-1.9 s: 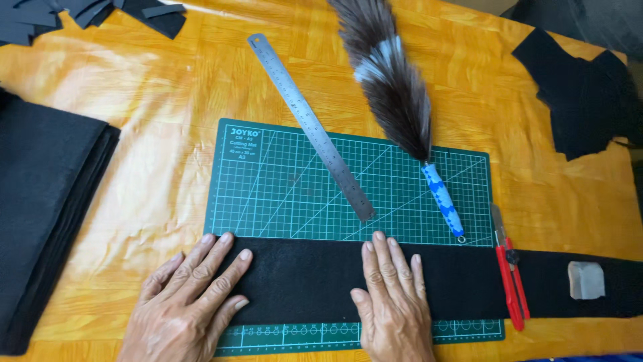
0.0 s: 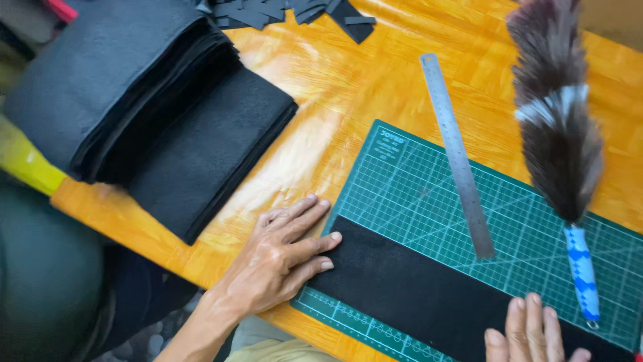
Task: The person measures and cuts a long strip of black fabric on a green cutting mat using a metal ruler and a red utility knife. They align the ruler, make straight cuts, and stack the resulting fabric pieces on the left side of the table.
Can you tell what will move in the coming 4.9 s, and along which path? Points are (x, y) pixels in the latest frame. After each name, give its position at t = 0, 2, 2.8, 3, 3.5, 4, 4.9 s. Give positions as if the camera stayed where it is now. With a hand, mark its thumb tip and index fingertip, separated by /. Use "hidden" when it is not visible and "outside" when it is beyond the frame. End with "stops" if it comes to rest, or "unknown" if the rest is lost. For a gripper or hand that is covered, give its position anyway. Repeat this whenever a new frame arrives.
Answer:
long black fabric strip: (482, 312) (482, 316) (497, 328) (478, 324) (475, 320) (479, 318) (546, 358)

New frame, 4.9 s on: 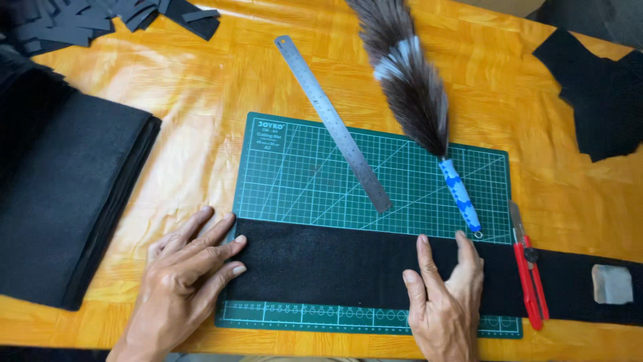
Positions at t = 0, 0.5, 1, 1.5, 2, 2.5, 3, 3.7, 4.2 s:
long black fabric strip: (442, 275) (391, 269) (389, 271) (393, 267) (400, 269) (400, 270) (404, 267) (429, 275) (456, 279)
left hand: (238, 275)/(244, 245) (237, 274)/(242, 247) (238, 275)/(244, 246) (242, 274)/(246, 246) (242, 273)/(246, 247) (254, 271)/(247, 266) (289, 280)/(274, 237) (288, 283)/(307, 244) (289, 292)/(300, 244)
right hand: (409, 278)/(421, 244) (419, 271)/(433, 242) (403, 265)/(433, 244) (408, 265)/(436, 244) (406, 268)/(434, 241) (406, 267)/(435, 242) (407, 266)/(435, 241) (404, 273)/(435, 244) (304, 312)/(326, 236)

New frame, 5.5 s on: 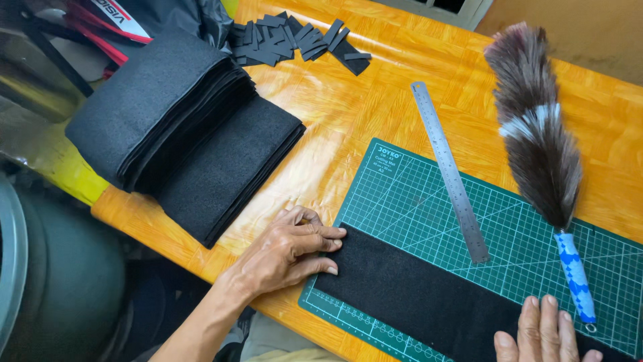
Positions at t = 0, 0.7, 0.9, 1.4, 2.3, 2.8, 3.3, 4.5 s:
long black fabric strip: (482, 322) (484, 323) (484, 324) (487, 325) (486, 327) (523, 349) (547, 359) (484, 328)
right hand: (505, 340)/(536, 306) (504, 340)/(534, 305) (504, 343)/(534, 305) (507, 339)/(535, 307) (506, 337)/(535, 306) (502, 343)/(531, 305) (505, 340)/(528, 302) (474, 338)/(531, 300)

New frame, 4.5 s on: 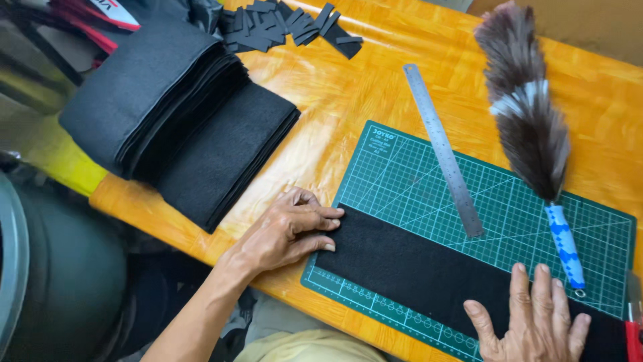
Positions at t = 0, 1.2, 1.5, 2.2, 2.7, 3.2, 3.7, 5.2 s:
metal ruler: (443, 150) (443, 150) (443, 150) (443, 150) (444, 153) (455, 160) (492, 301) (494, 292)
long black fabric strip: (477, 300) (525, 327) stops
left hand: (333, 254)/(341, 228) (340, 256)/(345, 238) (487, 322)/(489, 291) (498, 310)/(495, 303) (479, 308)/(481, 300) (486, 314)/(486, 309) (480, 305)/(485, 295) (503, 322)/(515, 291)
right hand: (469, 309)/(522, 270) (468, 311)/(510, 270) (468, 309)/(512, 270) (467, 312)/(514, 270) (458, 220)/(476, 210) (483, 226)/(478, 216) outside/(507, 349) (494, 325)/(502, 295)

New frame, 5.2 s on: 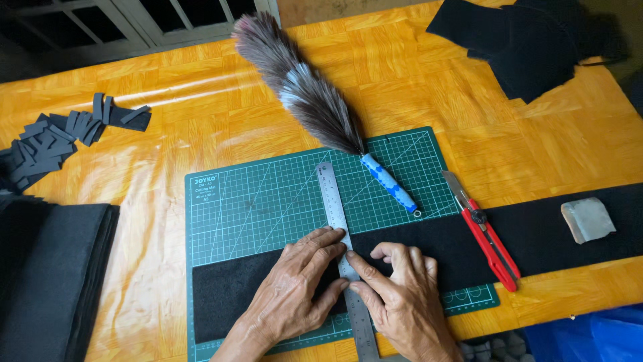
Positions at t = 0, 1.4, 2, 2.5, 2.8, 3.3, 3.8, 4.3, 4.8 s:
right hand: (353, 290)/(348, 260) (349, 294)/(350, 260) outside/(370, 355) outside/(366, 348) outside/(364, 347) outside/(365, 347) outside/(362, 335) stops

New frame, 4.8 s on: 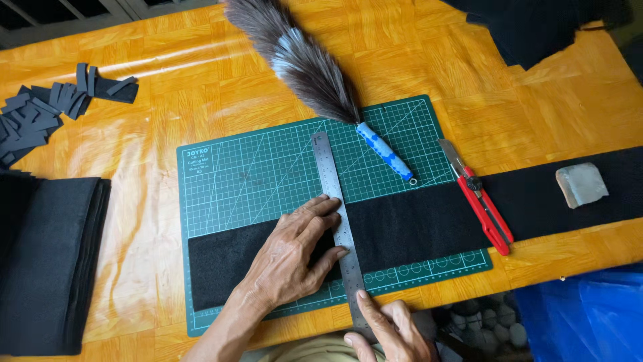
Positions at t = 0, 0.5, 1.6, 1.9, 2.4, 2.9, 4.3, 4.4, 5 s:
left hand: (346, 257)/(340, 226) (345, 258)/(341, 226) (346, 257)/(340, 226) (350, 275)/(339, 228) (349, 285)/(335, 239) (351, 292)/(340, 225) (353, 287)/(343, 228) (358, 289)/(344, 229) (356, 290)/(348, 236)
right hand: (349, 341)/(362, 300) (350, 341)/(363, 300) (343, 344)/(364, 300) (345, 342)/(361, 299) (341, 343)/(362, 318) (344, 341)/(361, 322) (351, 253)/(345, 210) (351, 254)/(347, 209) (363, 255)/(355, 218)

